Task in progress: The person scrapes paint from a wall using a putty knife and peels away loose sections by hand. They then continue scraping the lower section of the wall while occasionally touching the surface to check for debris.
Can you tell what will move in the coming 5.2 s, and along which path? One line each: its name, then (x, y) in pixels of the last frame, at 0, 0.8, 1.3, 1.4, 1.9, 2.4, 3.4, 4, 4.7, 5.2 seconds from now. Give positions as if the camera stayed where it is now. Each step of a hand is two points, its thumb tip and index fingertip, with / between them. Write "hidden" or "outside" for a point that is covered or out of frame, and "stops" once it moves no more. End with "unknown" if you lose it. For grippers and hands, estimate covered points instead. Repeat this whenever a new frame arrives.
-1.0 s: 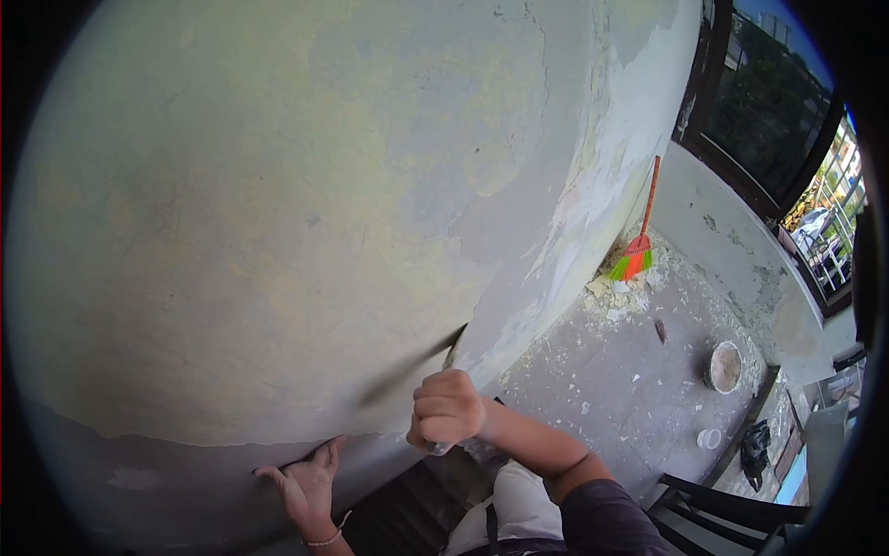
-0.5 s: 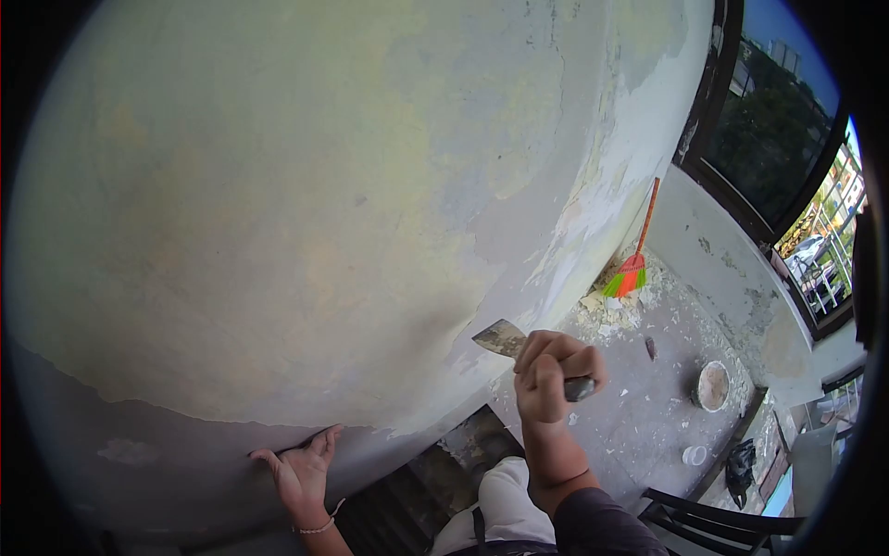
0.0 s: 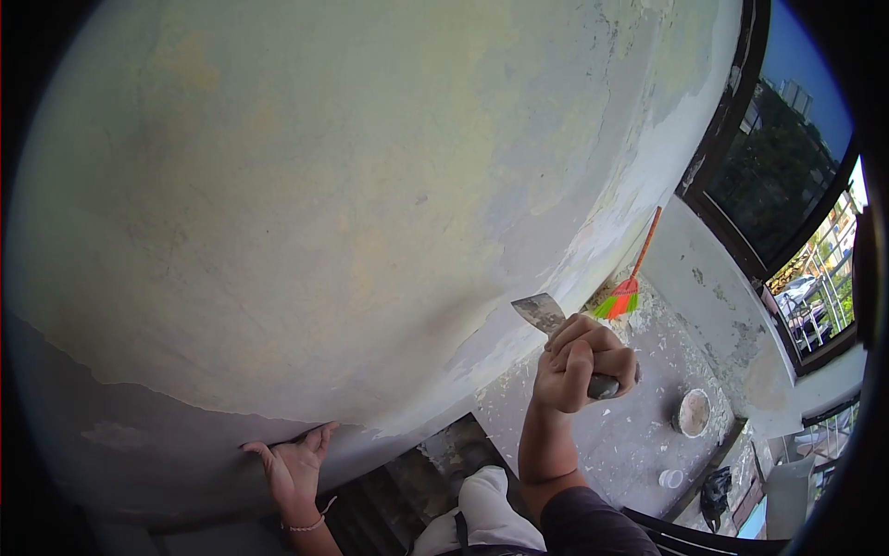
metal putty knife with dark handle: (564, 336) (565, 331) (537, 319) (562, 333) (534, 324) (552, 321) (557, 319) (557, 317) (538, 398) (585, 453)
left hand: (239, 440)/(290, 408) (241, 436)/(296, 406) (241, 439)/(296, 411) (241, 438)/(294, 406) (240, 438)/(294, 408) (242, 441)/(293, 410) (238, 441)/(285, 407) (240, 439)/(294, 409) (243, 442)/(295, 411) (265, 430)/(311, 415)
right hand: (576, 339)/(587, 364) (584, 328)/(594, 359) (555, 306)/(563, 333) (583, 327)/(587, 357) (547, 311)/(554, 336) (579, 311)/(589, 337) (577, 317)/(590, 340) (580, 317)/(592, 339) (547, 361)/(558, 379) (539, 445)/(552, 424)

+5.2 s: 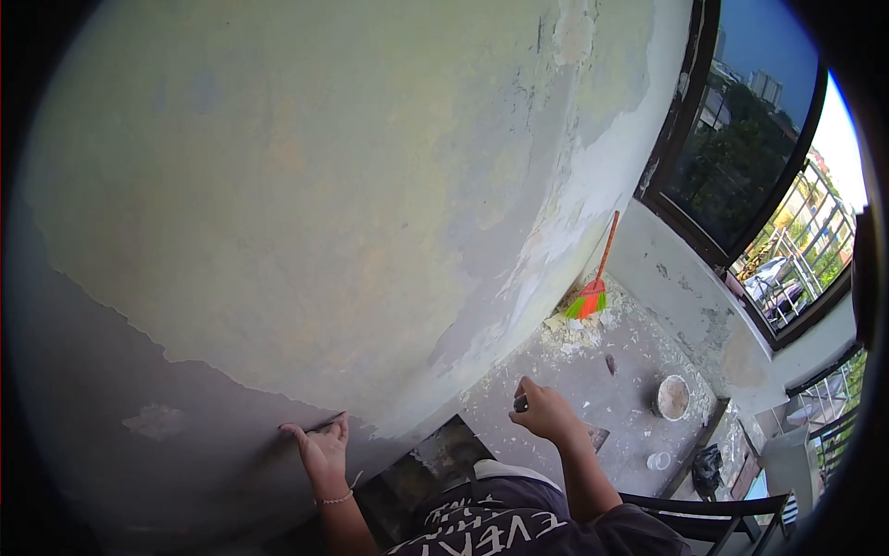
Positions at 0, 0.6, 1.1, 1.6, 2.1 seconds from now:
metal putty knife with dark handle: (553, 418) (552, 421) (588, 417) stops
left hand: (282, 422)/(318, 410) (433, 367)/(438, 341) (472, 300)/(463, 273) (470, 299)/(469, 274) (486, 295)/(474, 264)
right hand: (513, 414)/(522, 397) (509, 427)/(515, 408) (546, 416)/(555, 399) stops

